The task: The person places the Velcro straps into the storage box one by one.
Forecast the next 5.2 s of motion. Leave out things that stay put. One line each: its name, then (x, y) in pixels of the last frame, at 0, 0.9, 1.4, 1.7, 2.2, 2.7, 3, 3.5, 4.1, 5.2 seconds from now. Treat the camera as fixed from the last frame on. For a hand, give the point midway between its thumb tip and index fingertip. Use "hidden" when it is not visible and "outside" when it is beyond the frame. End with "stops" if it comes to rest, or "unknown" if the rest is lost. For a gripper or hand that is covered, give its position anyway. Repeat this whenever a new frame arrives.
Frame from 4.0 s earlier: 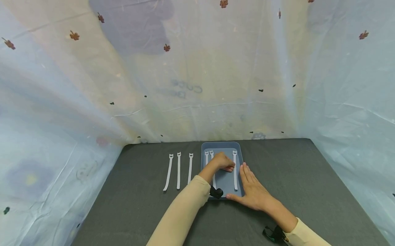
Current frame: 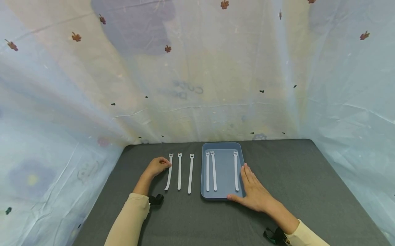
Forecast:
white Velcro strap: (170, 172) (170, 172) (170, 170) (170, 167) (178, 162) (191, 163) (197, 163) (210, 165) (220, 167) (230, 170)
left hand: (166, 166) (165, 163) (165, 160) (165, 156) (173, 150) (184, 151) (191, 151) (205, 153) (216, 155) (225, 161)

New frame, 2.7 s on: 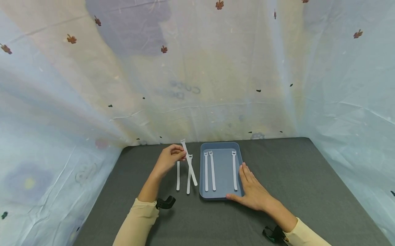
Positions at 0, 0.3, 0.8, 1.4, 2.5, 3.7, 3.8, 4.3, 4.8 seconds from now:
white Velcro strap: (189, 163) (195, 164) (208, 165) (218, 167) (228, 169) stops
left hand: (182, 152) (189, 152) (203, 153) (214, 155) (224, 161) stops

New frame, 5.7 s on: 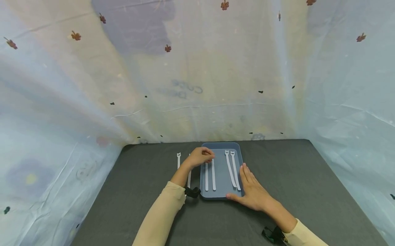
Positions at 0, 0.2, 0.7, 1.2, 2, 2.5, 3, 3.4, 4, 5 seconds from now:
white Velcro strap: (179, 164) (179, 164) (179, 164) (179, 164) (179, 164) (180, 173) (181, 172) (181, 171) (181, 169) (179, 166)
left hand: (212, 156) (204, 154) (187, 156) (175, 160) (175, 165) (175, 165) (175, 165) (175, 165) (175, 165) (173, 163)

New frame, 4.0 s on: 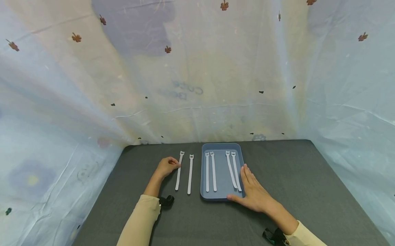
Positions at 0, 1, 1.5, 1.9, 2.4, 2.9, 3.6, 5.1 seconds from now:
white Velcro strap: (179, 171) (178, 169) (180, 166) (186, 163) (196, 162) (209, 163) (220, 167) (225, 170)
left hand: (176, 166) (174, 163) (175, 158) (181, 155) (191, 152) (204, 154) (216, 158) (220, 164)

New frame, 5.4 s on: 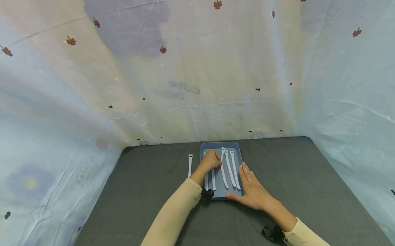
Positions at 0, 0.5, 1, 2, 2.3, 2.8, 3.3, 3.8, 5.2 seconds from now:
white Velcro strap: (189, 171) (189, 171) (189, 171) (189, 171) (189, 171) (189, 171) (189, 171) (183, 176) (184, 174)
left hand: (218, 163) (217, 164) (217, 164) (200, 154) (191, 155) (185, 161) (185, 165) stops

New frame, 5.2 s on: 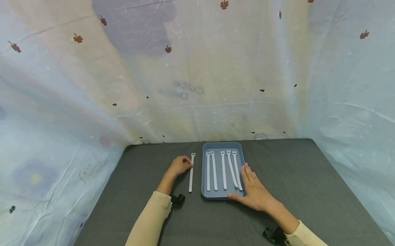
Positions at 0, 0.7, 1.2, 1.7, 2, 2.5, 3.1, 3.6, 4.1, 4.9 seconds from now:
white Velcro strap: (191, 173) (191, 172) (191, 171) (191, 168) (191, 164) (193, 160) (204, 162) (213, 164) (218, 167) (218, 169)
left hand: (189, 166) (188, 164) (187, 162) (186, 158) (186, 154) (187, 148) (200, 149) (209, 152) (214, 155) (215, 160)

